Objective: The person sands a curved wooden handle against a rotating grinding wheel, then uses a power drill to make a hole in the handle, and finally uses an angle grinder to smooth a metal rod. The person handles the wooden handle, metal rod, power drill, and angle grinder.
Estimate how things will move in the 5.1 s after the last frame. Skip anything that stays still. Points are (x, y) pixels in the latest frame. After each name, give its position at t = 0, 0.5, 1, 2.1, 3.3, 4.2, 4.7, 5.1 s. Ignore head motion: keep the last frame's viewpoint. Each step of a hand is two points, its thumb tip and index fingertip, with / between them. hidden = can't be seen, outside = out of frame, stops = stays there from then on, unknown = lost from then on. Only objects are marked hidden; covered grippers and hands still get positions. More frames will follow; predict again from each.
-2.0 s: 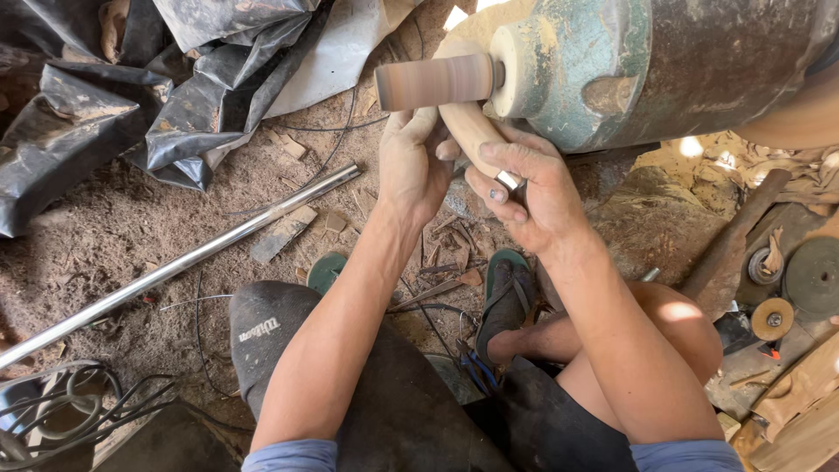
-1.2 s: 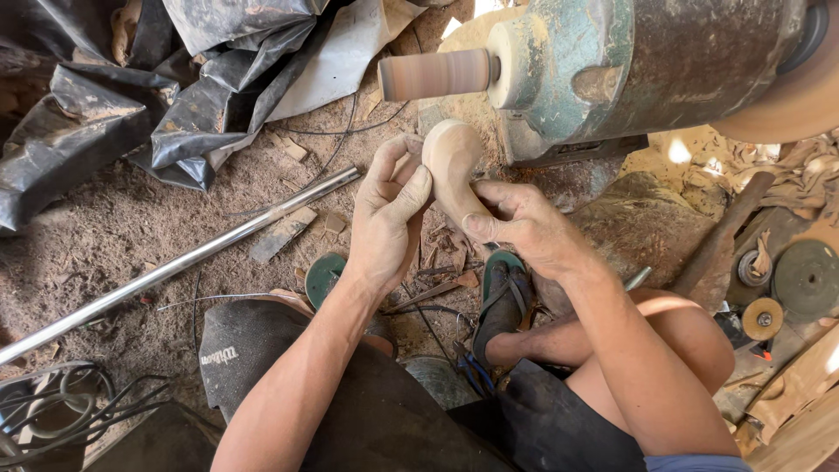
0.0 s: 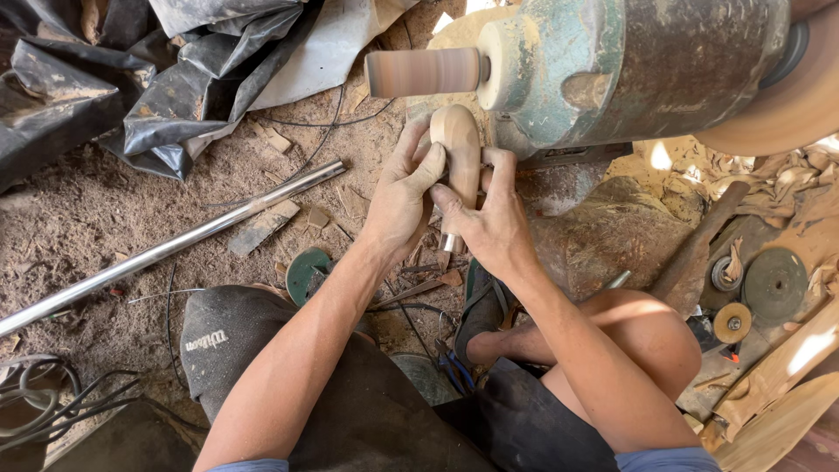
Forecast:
curved wooden handle with metal ferrule: (460, 170) (464, 157) (468, 142) (471, 135) (473, 147) (486, 156) (485, 138) (477, 133)
left hand: (439, 144)/(443, 113) (433, 122)/(442, 94) (435, 102)/(446, 86) (434, 99)/(443, 83) (434, 115)/(435, 86) (448, 121)/(456, 105) (445, 102)/(450, 87) (440, 98)/(445, 81)
right hand: (444, 194)/(478, 162) (483, 145)/(466, 119) (488, 120)/(467, 109) (495, 109)/(473, 107) (503, 143)/(465, 132) (511, 152)/(470, 125) (514, 130)/(474, 121) (504, 125)/(467, 116)

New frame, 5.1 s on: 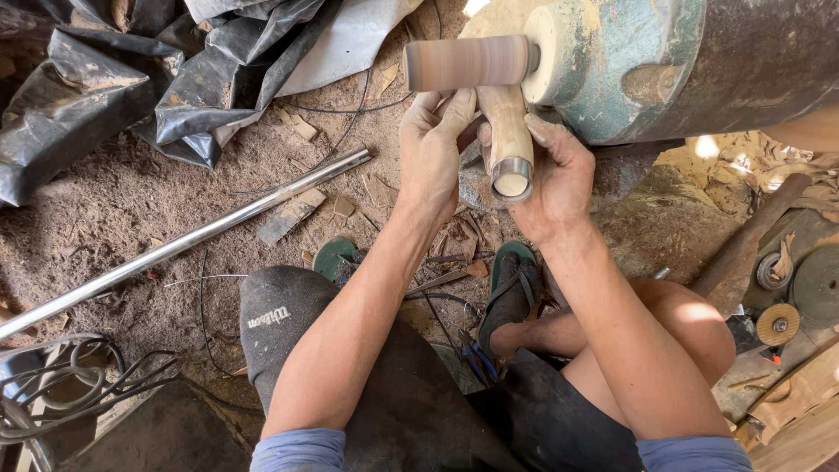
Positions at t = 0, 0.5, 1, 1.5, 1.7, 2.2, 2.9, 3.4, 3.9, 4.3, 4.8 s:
curved wooden handle with metal ferrule: (507, 127) (518, 156) (522, 138) (520, 152) (515, 146) (519, 153) (510, 144) (483, 169) (444, 138) (434, 122) (443, 139)
left hand: (468, 91)/(473, 73) (473, 134)/(473, 109) (472, 99)/(471, 68) (467, 131)/(462, 110) (463, 115)/(464, 90) (467, 138)/(464, 109) (458, 103)/(465, 85) (460, 131)/(473, 109) (400, 171)/(403, 148) (394, 151)/(386, 137) (418, 186)/(408, 148)
right hand: (537, 118)/(496, 110) (541, 160)/(499, 110) (538, 112)/(495, 113) (533, 137)/(500, 122) (528, 121)/(492, 124) (531, 143)/(496, 136) (528, 115)/(495, 116) (489, 169)/(489, 126) (436, 171)/(460, 104) (435, 146)/(447, 83) (463, 144)/(454, 93)

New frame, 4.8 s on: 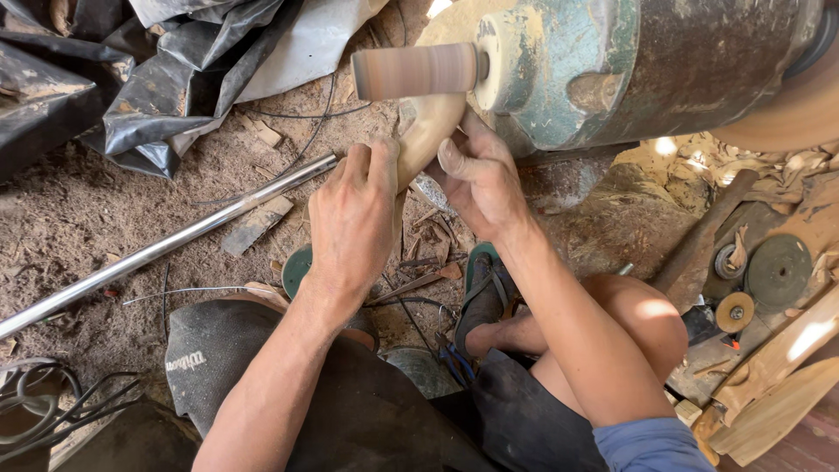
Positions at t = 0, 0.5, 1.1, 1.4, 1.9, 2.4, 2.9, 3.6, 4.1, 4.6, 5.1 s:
curved wooden handle with metal ferrule: (419, 142) (420, 125) (422, 121) (426, 112) (434, 115) (455, 153) (482, 197) (466, 189) (434, 153) (429, 135) (434, 146)
left hand: (395, 189)/(384, 151) (392, 158)/(383, 119) (385, 159)/(377, 117) (385, 144)/(385, 100) (390, 161)/(391, 113) (402, 197)/(404, 163) (478, 261)/(467, 212) (464, 263)/(451, 217) (435, 187)/(417, 170) (433, 164)/(418, 147) (434, 178)/(418, 171)
right hand: (440, 147)/(430, 95) (443, 127)/(430, 87) (439, 131)/(426, 93) (446, 120)/(436, 74) (449, 129)/(435, 92) (467, 178)/(446, 138) (474, 246)/(491, 162) (468, 217)/(491, 132) (460, 158)/(450, 105) (463, 129)/(449, 91) (461, 149)/(447, 109)

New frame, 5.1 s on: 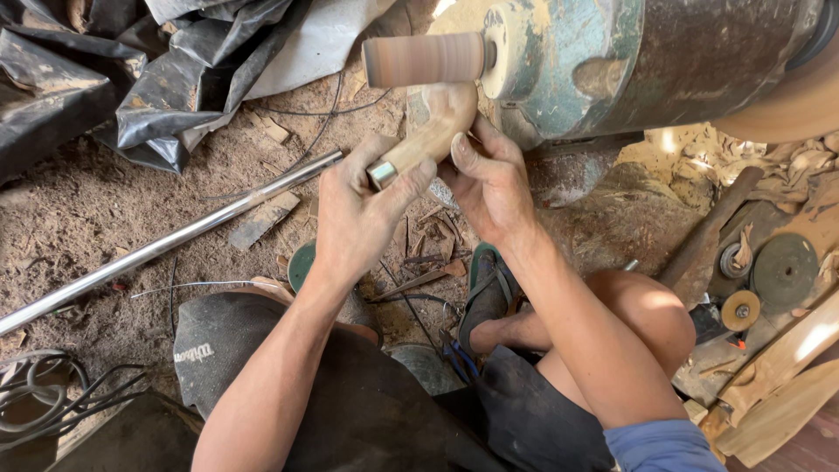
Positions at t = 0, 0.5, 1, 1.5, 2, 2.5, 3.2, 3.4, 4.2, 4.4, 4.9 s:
curved wooden handle with metal ferrule: (431, 136) (426, 122) (424, 126) (429, 127) (422, 120) (433, 157) (437, 144) (442, 176) (456, 180) stops
left hand: (430, 168)/(415, 161) (435, 148)/(411, 133) (423, 149)/(420, 139) (427, 160)/(421, 153) (422, 143)/(421, 143) (433, 197)/(416, 176) (440, 185)/(414, 160) (454, 229)/(425, 216) (475, 252)/(458, 208) (471, 252)/(451, 204) (435, 249)/(462, 215)
right hand: (458, 140)/(447, 100) (458, 116)/(443, 80) (453, 123)/(440, 79) (454, 128)/(446, 77) (453, 113)/(438, 76) (457, 157)/(437, 116) (459, 145)/(441, 102) (469, 173)/(451, 126) (483, 163)/(447, 145) (481, 163)/(450, 141) (476, 167)/(452, 144)

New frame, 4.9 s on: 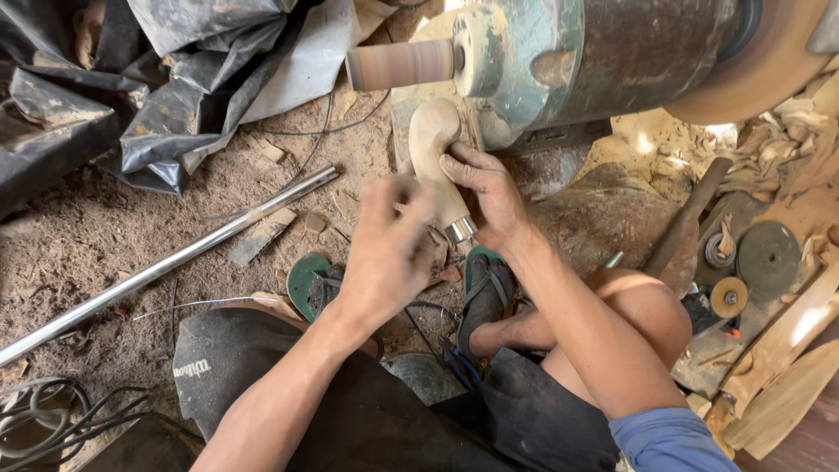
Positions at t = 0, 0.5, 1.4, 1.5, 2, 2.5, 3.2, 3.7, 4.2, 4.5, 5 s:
curved wooden handle with metal ferrule: (435, 170) (432, 160) (431, 178) (427, 171) (416, 155) (402, 157) (397, 156) (401, 144) (411, 153) (433, 187) (454, 233)
left hand: (417, 237)/(439, 200) (399, 129)/(414, 107) (402, 147)/(412, 121) (396, 141)/(410, 119) (384, 113)/(398, 89) (393, 120)/(405, 101) (399, 117)/(409, 96) (402, 106)/(405, 77) (424, 137)/(427, 103) (409, 166)/(417, 124) (443, 260)/(432, 195)
right hand: (450, 162)/(428, 144) (447, 137)/(419, 140) (443, 154)/(418, 171) (439, 151)/(413, 163) (427, 127)/(401, 132) (416, 155)/(403, 129) (415, 141)/(401, 116) (415, 129)/(395, 111) (422, 153)/(404, 131) (451, 191)/(423, 183) (461, 216)/(429, 222)

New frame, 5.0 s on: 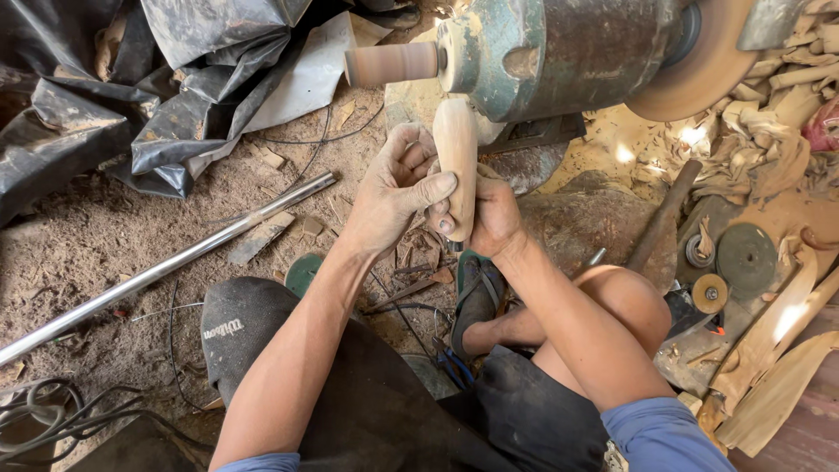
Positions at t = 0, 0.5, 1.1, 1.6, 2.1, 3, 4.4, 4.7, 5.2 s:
curved wooden handle with metal ferrule: (456, 170) (429, 143) (401, 153) (418, 174) (428, 178) (391, 154) (376, 139) (383, 137) (392, 143)
left hand: (449, 180)/(438, 134) (411, 203)/(405, 161) (337, 128)/(345, 90) (382, 129)/(396, 93) (399, 163)/(404, 131) (315, 106)/(318, 105) (365, 139)/(373, 106) (364, 139)/(376, 102) (366, 140)/(389, 113)
right hand: (461, 162)/(433, 167) (481, 139)/(467, 108) (463, 168)/(426, 181) (443, 192)/(419, 181) (398, 203)/(410, 175) (453, 155)/(408, 159) (427, 209)/(430, 152) (425, 220)/(432, 152) (443, 192)/(440, 150)

